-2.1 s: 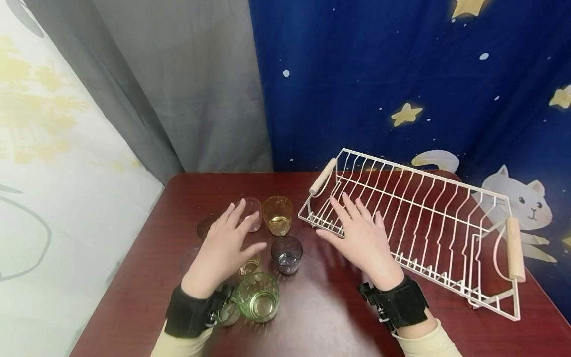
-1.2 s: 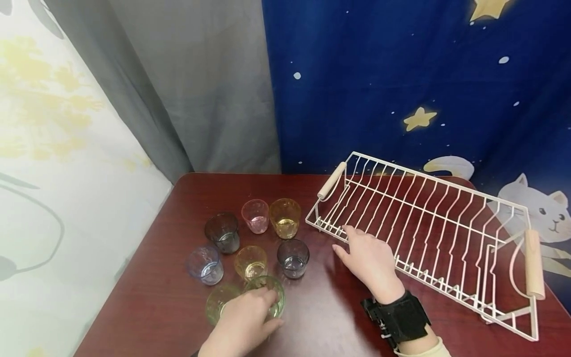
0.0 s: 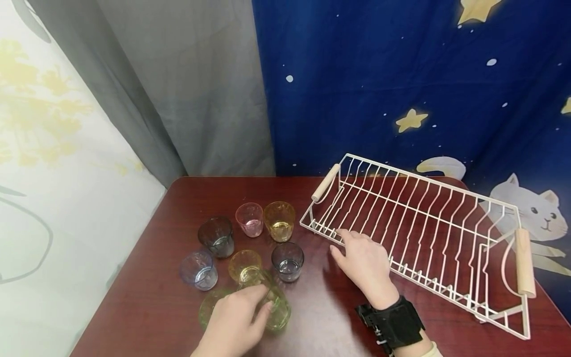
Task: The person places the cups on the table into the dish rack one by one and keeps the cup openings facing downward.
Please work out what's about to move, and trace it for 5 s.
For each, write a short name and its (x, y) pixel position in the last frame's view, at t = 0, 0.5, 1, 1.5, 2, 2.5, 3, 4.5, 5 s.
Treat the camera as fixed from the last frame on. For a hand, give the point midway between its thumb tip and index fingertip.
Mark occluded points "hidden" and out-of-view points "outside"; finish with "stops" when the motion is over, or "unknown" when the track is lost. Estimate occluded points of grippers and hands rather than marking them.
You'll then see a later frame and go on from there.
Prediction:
green glass cup: (269, 299) (271, 280) (281, 261) (291, 254) (294, 255) (307, 229) (327, 202) (355, 181) (357, 181)
green glass cup: (211, 306) (211, 306) (211, 306) (211, 306) (211, 306) (211, 306) (211, 306) (225, 308) (226, 307)
left hand: (275, 304) (270, 281) (272, 261) (282, 253) (281, 257) (264, 277) (247, 305) (243, 320) (242, 323)
right hand: (340, 239) (339, 237) (331, 231) (306, 254) (306, 253) (314, 226) (333, 196) (361, 168) (362, 170)

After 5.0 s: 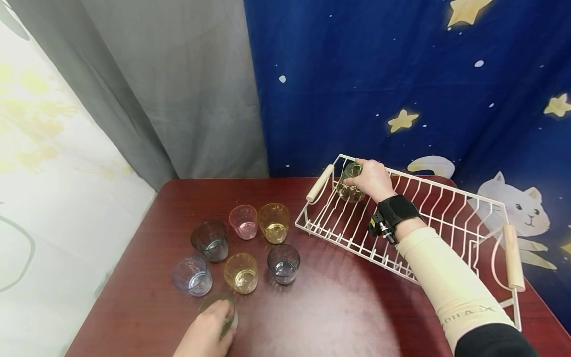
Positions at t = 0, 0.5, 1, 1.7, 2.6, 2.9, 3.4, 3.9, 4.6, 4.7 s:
green glass cup: (225, 315) (223, 312) (216, 309) (206, 285) (249, 247) (263, 244) (283, 245) (286, 240) (299, 224) (304, 219)
left hand: (238, 328) (235, 330) (229, 323) (217, 296) (240, 249) (253, 243) (272, 247) (273, 247) (275, 251) (274, 253)
right hand: (355, 170) (353, 171) (352, 171) (340, 167) (317, 196) (305, 216) (289, 243) (297, 237) (304, 216) (307, 210)

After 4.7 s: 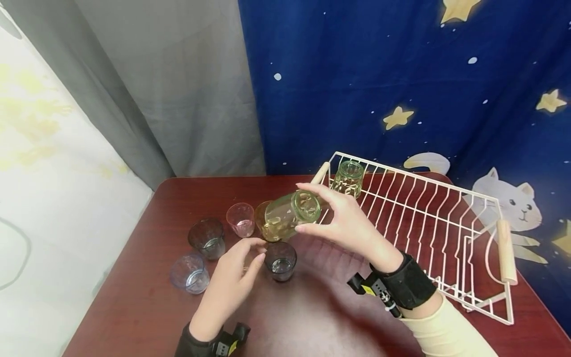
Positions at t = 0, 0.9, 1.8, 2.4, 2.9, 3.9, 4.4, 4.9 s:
green glass cup: (294, 213) (340, 176) (375, 178) (381, 185) (379, 189) (377, 191) (377, 192) hidden
left hand: (269, 250) (223, 263) (208, 276) (205, 277) (207, 277) (206, 276) (200, 276) (189, 264)
right hand: (302, 206) (346, 167) (379, 168) (385, 176) (384, 180) (381, 183) (381, 176) (356, 174)

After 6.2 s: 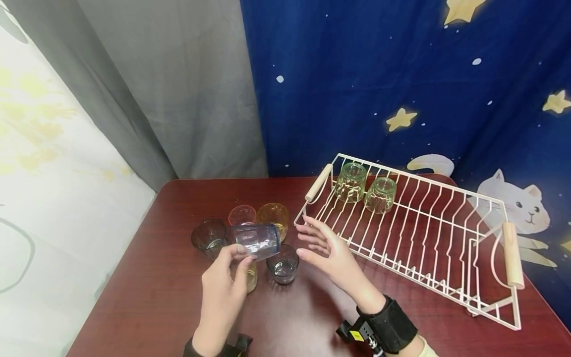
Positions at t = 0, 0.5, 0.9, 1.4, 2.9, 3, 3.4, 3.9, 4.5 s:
blue glass cup: (255, 242) (284, 244) (287, 244) (291, 240) (378, 186) (386, 185) (410, 186) (421, 192) (418, 200)
yellow glass cup: (250, 279) (250, 279) (250, 279) (250, 279) (250, 279) (250, 279) (235, 272) (236, 271) (242, 273)
left hand: (252, 255) (276, 257) (280, 257) (283, 258) (252, 271) (252, 272) (255, 276) (258, 279) (257, 282)
right hand: (305, 233) (304, 239) (304, 241) (310, 235) (384, 174) (394, 173) (417, 173) (431, 178) (425, 189)

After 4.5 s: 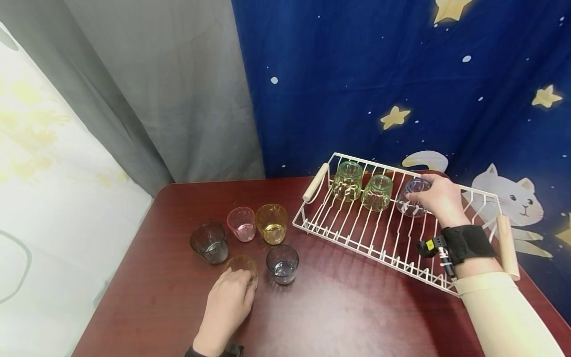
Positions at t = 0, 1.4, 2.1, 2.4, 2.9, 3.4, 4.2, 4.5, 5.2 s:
yellow glass cup: (242, 270) (239, 269) (231, 250) (243, 246) (269, 242) (284, 242) (289, 238) (292, 238) (301, 236)
left hand: (257, 283) (252, 277) (242, 260) (247, 257) (267, 255) (278, 255) (284, 251) (286, 251) (289, 254)
right hand: (421, 186) (412, 182) (371, 183) (349, 194) (319, 220) (310, 236) (310, 241) (313, 238) (321, 231)

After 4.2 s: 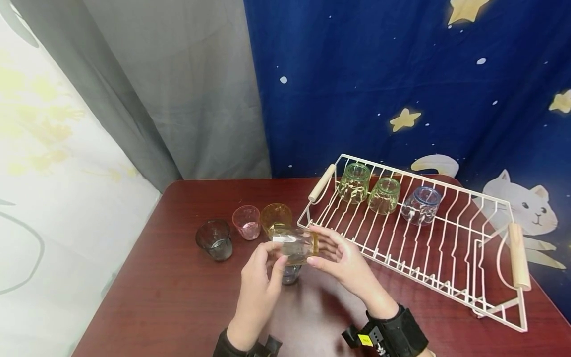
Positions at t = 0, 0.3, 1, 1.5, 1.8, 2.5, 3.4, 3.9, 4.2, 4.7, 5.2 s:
yellow glass cup: (295, 245) (298, 244) (305, 240) (318, 234) (330, 228) (363, 207) (430, 187) (464, 190) (470, 196) (464, 209) (461, 216)
left hand: (288, 252) (290, 252) (294, 255) (299, 261) (298, 266) (296, 275) stops
right hand: (314, 242) (318, 240) (326, 234) (333, 226) (342, 219) (371, 198) (440, 171) (476, 172) (484, 177) (475, 194) (473, 202)

